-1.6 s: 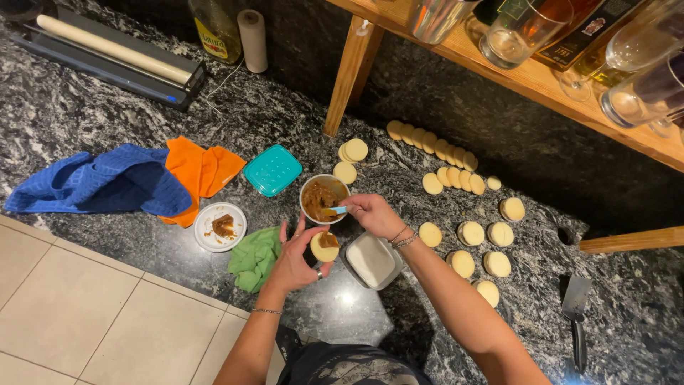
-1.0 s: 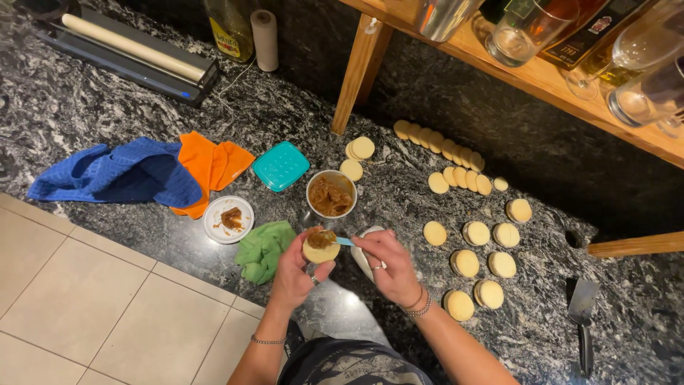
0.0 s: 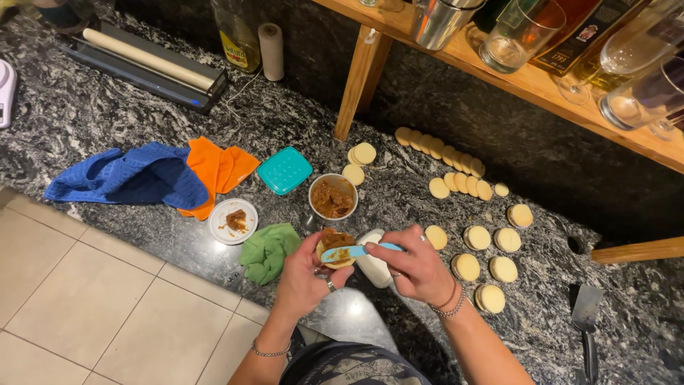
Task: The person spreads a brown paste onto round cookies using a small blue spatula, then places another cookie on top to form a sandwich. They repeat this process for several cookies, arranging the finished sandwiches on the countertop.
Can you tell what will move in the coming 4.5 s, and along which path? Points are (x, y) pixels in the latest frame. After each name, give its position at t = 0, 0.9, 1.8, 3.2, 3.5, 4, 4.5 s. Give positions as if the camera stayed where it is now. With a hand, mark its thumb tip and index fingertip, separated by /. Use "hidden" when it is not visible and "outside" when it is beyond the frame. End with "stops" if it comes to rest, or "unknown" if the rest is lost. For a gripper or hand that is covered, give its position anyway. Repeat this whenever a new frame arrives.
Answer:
small blue spatula: (357, 251) (358, 236) (371, 247) (343, 198) (354, 202) stops
round cookie spread with brown paste: (336, 250) (327, 239) (342, 253) (289, 248) (319, 249) (367, 242) (382, 238)
plain round cookie: (435, 237) (435, 237) (435, 237) (435, 237) (428, 233) (402, 239) (402, 238)
left hand: (351, 272)/(330, 231) (348, 253)/(319, 219) (356, 277)/(343, 231) (306, 264)/(285, 229) (330, 274)/(318, 229) (371, 264)/(362, 222) (388, 282)/(374, 220)
right hand: (392, 258)/(368, 249) (401, 263)/(385, 244) (411, 258)/(390, 244) (346, 202)/(346, 185) (421, 241)/(429, 217) (401, 257)/(405, 226) (398, 260)/(406, 229)

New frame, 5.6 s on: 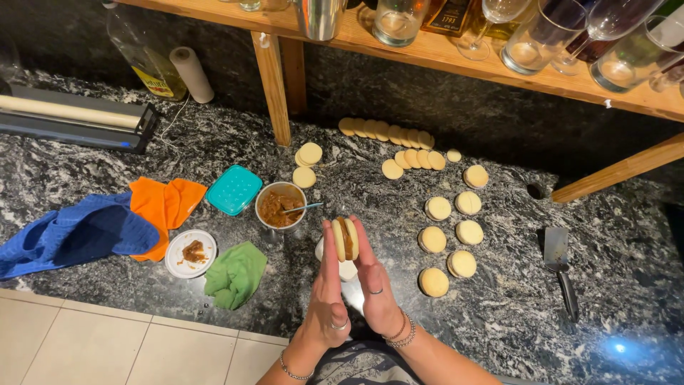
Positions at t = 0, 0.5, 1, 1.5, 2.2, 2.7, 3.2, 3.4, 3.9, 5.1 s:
round cookie spread with brown paste: (340, 240) (341, 238) (340, 237) (360, 239) (343, 249) (339, 252) (341, 260) (340, 256) (348, 248) (334, 247)
plain round cookie: (352, 238) (352, 236) (351, 235) (363, 232) (345, 241) (341, 245) (345, 253) (344, 249) (350, 245) (336, 242)
left hand: (334, 310)/(328, 229) (338, 308)/(329, 228) (338, 303)/(328, 227) (358, 298)/(308, 239) (355, 284)/(317, 236) (356, 287)/(318, 237) (360, 290)/(319, 236) (350, 277)/(306, 234) (352, 288)/(315, 236) (352, 290)/(316, 239)
right hand: (376, 268)/(355, 222) (376, 263)/(355, 220) (372, 264)/(354, 221) (354, 244)/(361, 214) (341, 258)/(338, 225) (339, 264)/(339, 223) (340, 272)/(336, 233) (341, 267)/(338, 225) (348, 253)/(349, 221) (331, 253)/(339, 218)

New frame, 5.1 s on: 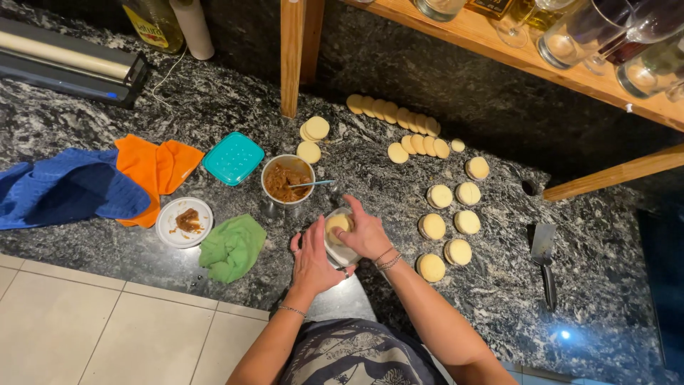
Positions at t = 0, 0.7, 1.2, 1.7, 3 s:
round cookie spread with brown paste: (338, 227) (341, 224) (343, 241) (344, 239) (338, 238)
right hand: (334, 232)/(344, 197) (335, 228)/(350, 196) (344, 250)/(347, 209) (345, 251)/(343, 209) (344, 252)/(343, 213)

